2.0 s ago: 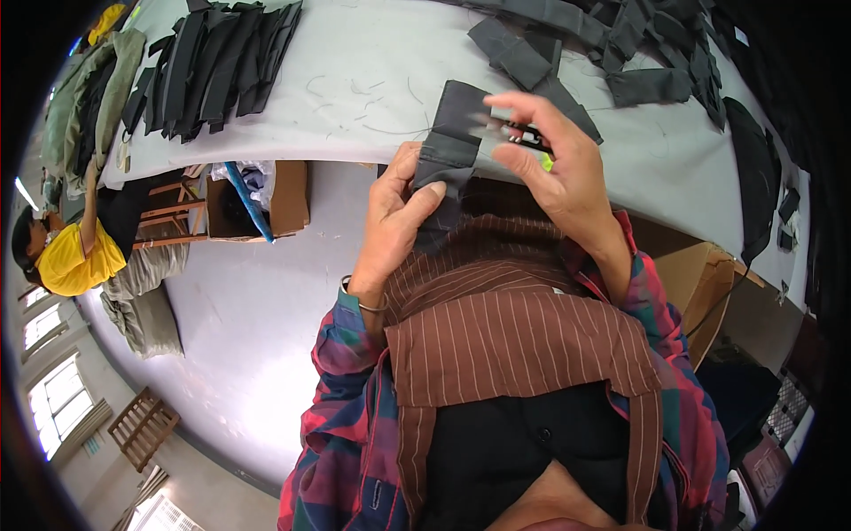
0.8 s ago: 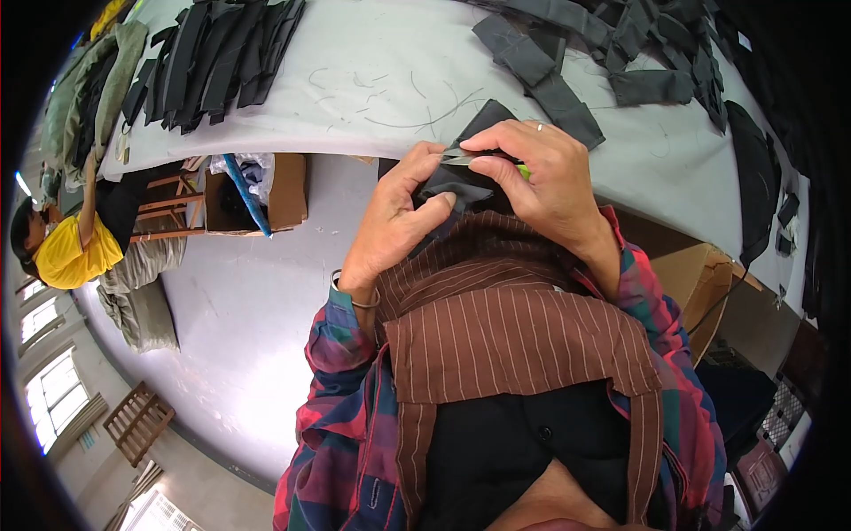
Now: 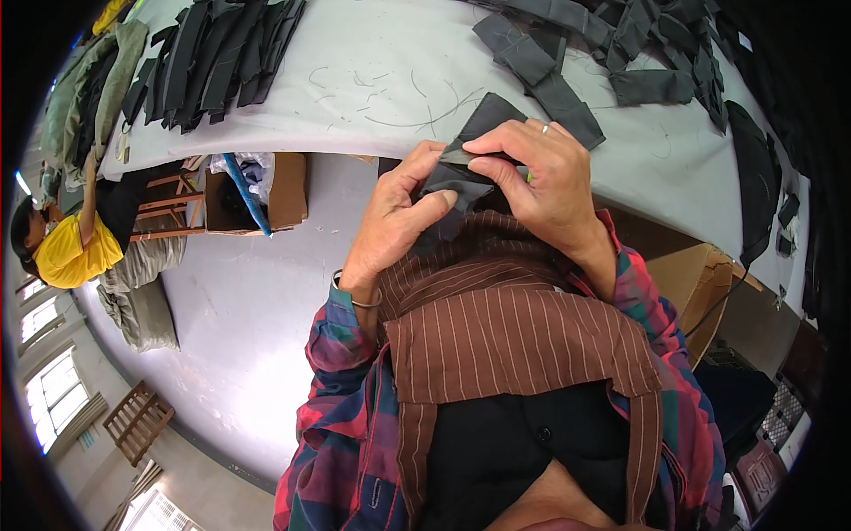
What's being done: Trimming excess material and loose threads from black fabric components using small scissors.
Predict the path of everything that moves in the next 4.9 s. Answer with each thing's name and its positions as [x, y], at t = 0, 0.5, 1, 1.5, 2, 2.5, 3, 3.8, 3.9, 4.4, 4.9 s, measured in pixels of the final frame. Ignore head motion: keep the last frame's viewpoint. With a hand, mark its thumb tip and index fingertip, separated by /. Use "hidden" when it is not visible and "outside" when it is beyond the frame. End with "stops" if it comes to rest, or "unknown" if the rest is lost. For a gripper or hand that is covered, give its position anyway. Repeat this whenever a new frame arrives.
black sewn fabric strip: [459, 177] [446, 111] [450, 114] [434, 104] [433, 101] [410, 115] [411, 106] [409, 106] [408, 105] [411, 106] [421, 107]
small black thread snips with green cord: [471, 157] [526, 130] [501, 157] [502, 151] [506, 137] [531, 131] [494, 166] [501, 167] [500, 167] [478, 183] [470, 190]
left hand: [451, 201]/[465, 167] [433, 163]/[427, 142] [435, 129]/[424, 115] [460, 145]/[443, 123] [436, 136]/[417, 104] [439, 142]/[402, 89] [444, 145]/[433, 118] [440, 149]/[428, 121] [441, 149]/[429, 121] [446, 144]/[439, 122] [457, 153]/[451, 130]
right hand: [483, 162]/[481, 149] [490, 140]/[505, 130] [476, 159]/[491, 159] [481, 160]/[493, 167] [490, 152]/[496, 161] [505, 142]/[509, 117] [498, 175]/[503, 161] [496, 179]/[507, 162] [497, 178]/[506, 163] [483, 192]/[489, 173] [481, 193]/[489, 183]

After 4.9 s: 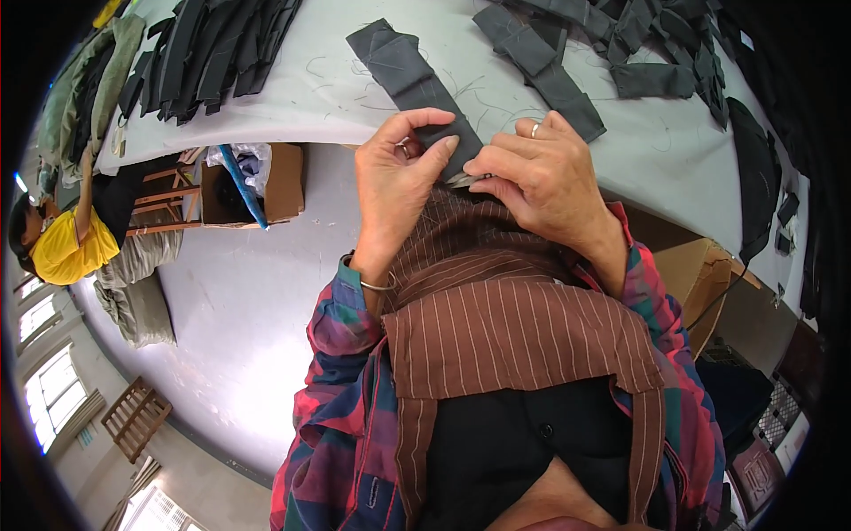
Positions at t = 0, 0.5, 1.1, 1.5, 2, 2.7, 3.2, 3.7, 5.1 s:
black sewn fabric strip: [419, 96] [493, 157] [449, 191] [450, 192] [447, 201] [451, 199] [439, 189] [445, 196] [451, 123]
small black thread snips with green cord: [468, 179] [557, 133] [534, 111] [497, 123] [503, 129] [467, 116] [485, 135] [506, 161] [548, 105]
left hand: [455, 142]/[449, 118] [444, 137]/[464, 128] [432, 138]/[465, 120] [427, 131]/[466, 125] [448, 143]/[470, 146] [464, 154]/[473, 134] [403, 102]/[460, 101] [426, 198]/[429, 135] [435, 162]/[441, 129]
right hand: [479, 182]/[488, 172] [500, 149]/[506, 127] [512, 122]/[510, 93] [505, 127]/[501, 110] [508, 139]/[506, 126] [483, 120]/[482, 108] [468, 151]/[472, 131] [487, 171]/[497, 158] [477, 121]/[492, 120]

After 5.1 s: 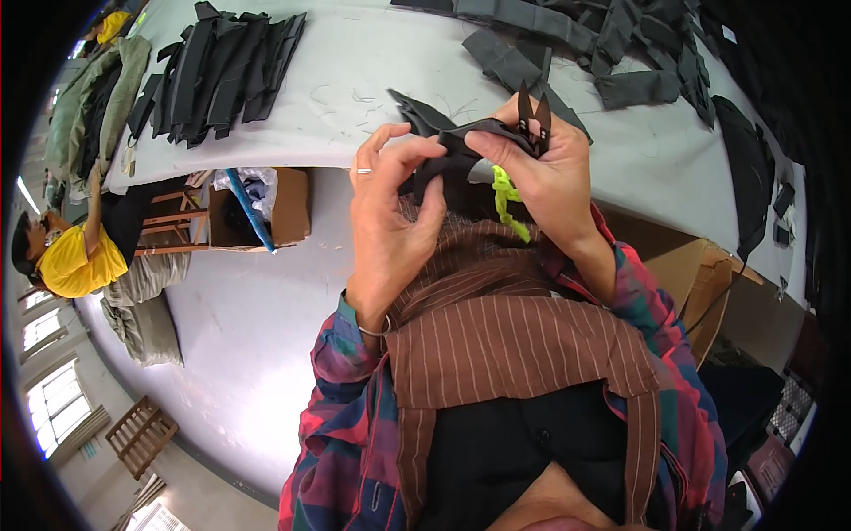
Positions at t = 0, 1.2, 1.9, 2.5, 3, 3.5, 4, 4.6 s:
black sewn fabric strip: [447, 143] [445, 152] [456, 133] [462, 129] [478, 127] [480, 134] [483, 133] [489, 134]
small black thread snips with green cord: [533, 122] [514, 162] [503, 176] [495, 144] [502, 138] [507, 171] [498, 172] [499, 170]
left hand: [434, 181]/[437, 150] [437, 178]/[411, 152] [455, 185]/[457, 145] [451, 176]/[456, 143] [492, 185]/[473, 171] [487, 185]/[471, 175] [486, 183]/[474, 175] [487, 188]/[479, 177]
right hand: [469, 141]/[483, 140] [468, 166]/[483, 165] [475, 200]/[474, 159] [470, 157]/[468, 157] [478, 143]/[480, 131] [513, 179]/[514, 164] [513, 181]/[514, 170] [515, 177]/[519, 173]

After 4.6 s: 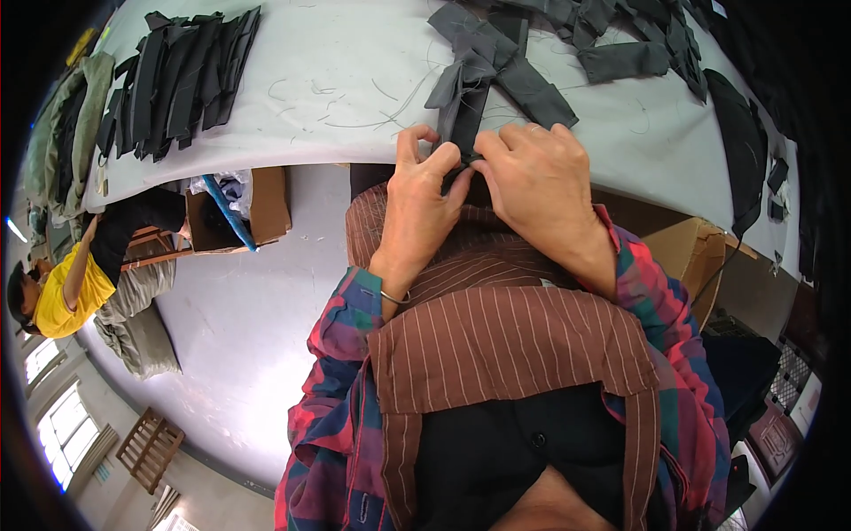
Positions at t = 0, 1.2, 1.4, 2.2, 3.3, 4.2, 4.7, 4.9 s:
black sewn fabric strip: [461, 117] [460, 115] [462, 116] [459, 113] [416, 110] [393, 130] stops
small black thread snips with green cord: [475, 157] [475, 158] [476, 154] [476, 155] [494, 160] [473, 191] [486, 159] [484, 160]
left hand: [464, 175]/[453, 165] [468, 173]/[452, 166] [467, 174]/[453, 166] [466, 172]/[445, 162] [413, 153]/[426, 136] [389, 139]/[379, 109] [407, 154]/[386, 107] [420, 165]/[396, 109]
right hand: [492, 163]/[497, 159] [489, 163]/[499, 161] [500, 158]/[504, 155] [485, 154]/[495, 150] [465, 165]/[475, 157] [481, 191]/[486, 179] [490, 165]/[493, 157] [490, 167]/[493, 159]

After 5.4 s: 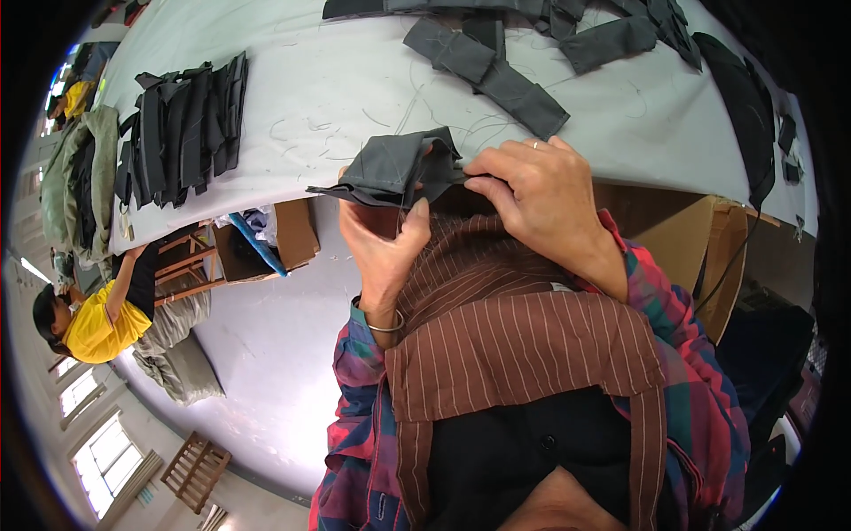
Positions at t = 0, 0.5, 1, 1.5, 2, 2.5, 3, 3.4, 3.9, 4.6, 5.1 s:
black sewn fabric strip: [394, 170] [393, 175] [393, 179] [357, 175] [404, 166] [430, 196] [424, 210] [392, 172] [386, 174] [387, 191] [391, 192]
small black thread snips with green cord: [465, 174] [452, 175] [451, 168] [451, 161] [450, 141] [430, 118] [448, 105] [456, 118] [452, 126] [451, 173] [428, 185]
left hand: [425, 201]/[387, 159] [419, 213]/[388, 174] [418, 218]/[387, 180] [380, 196]/[352, 143] [386, 164]/[362, 141] [426, 185]/[394, 125] [421, 200]/[403, 131] [398, 201]/[409, 143] [387, 198]/[406, 146] [369, 180]/[383, 173] [370, 185]/[388, 174]
right hand: [477, 181]/[483, 172] [461, 184]/[465, 173] [443, 182]/[452, 174] [447, 170]/[452, 158] [458, 145]/[440, 127] [433, 124]/[428, 110] [455, 108]/[441, 90] [481, 123]/[425, 121] [476, 137]/[434, 141] [456, 181]/[437, 164] [429, 189]/[425, 176]

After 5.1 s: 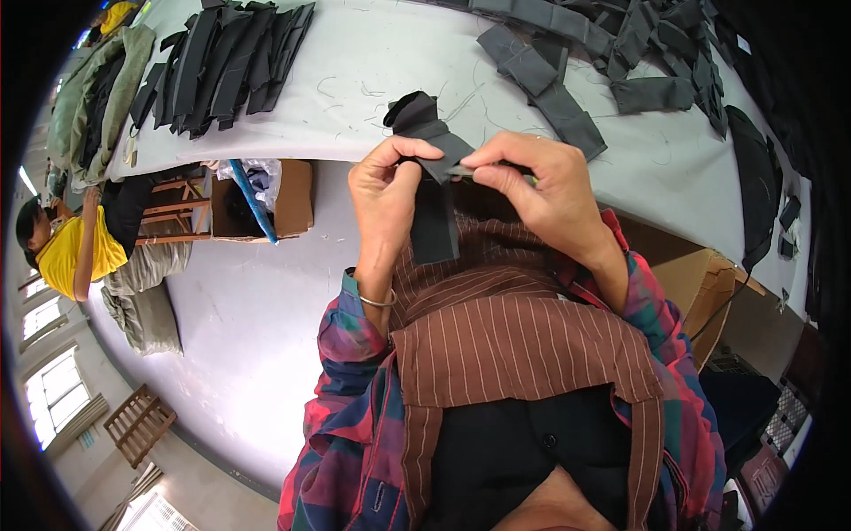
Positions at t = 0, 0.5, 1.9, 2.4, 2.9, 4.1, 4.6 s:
black sewn fabric strip: [431, 173] [447, 183] [454, 202] [454, 191] [457, 193] [460, 188] [482, 192]
small black thread snips with green cord: [476, 173] [491, 128] [530, 140] [503, 178] [503, 176] [479, 177] [502, 144]
left hand: [411, 161]/[433, 154] [441, 160]/[437, 124] [414, 157]/[440, 153] [458, 184]/[438, 137] [460, 189]/[444, 138] [465, 203]/[456, 140] [481, 216]/[453, 126]
right hand: [477, 176]/[475, 164] [488, 133]/[489, 121] [522, 144]/[524, 135] [510, 185]/[512, 173] [506, 181]/[513, 172] [482, 182]/[483, 171] [477, 145]/[487, 133]

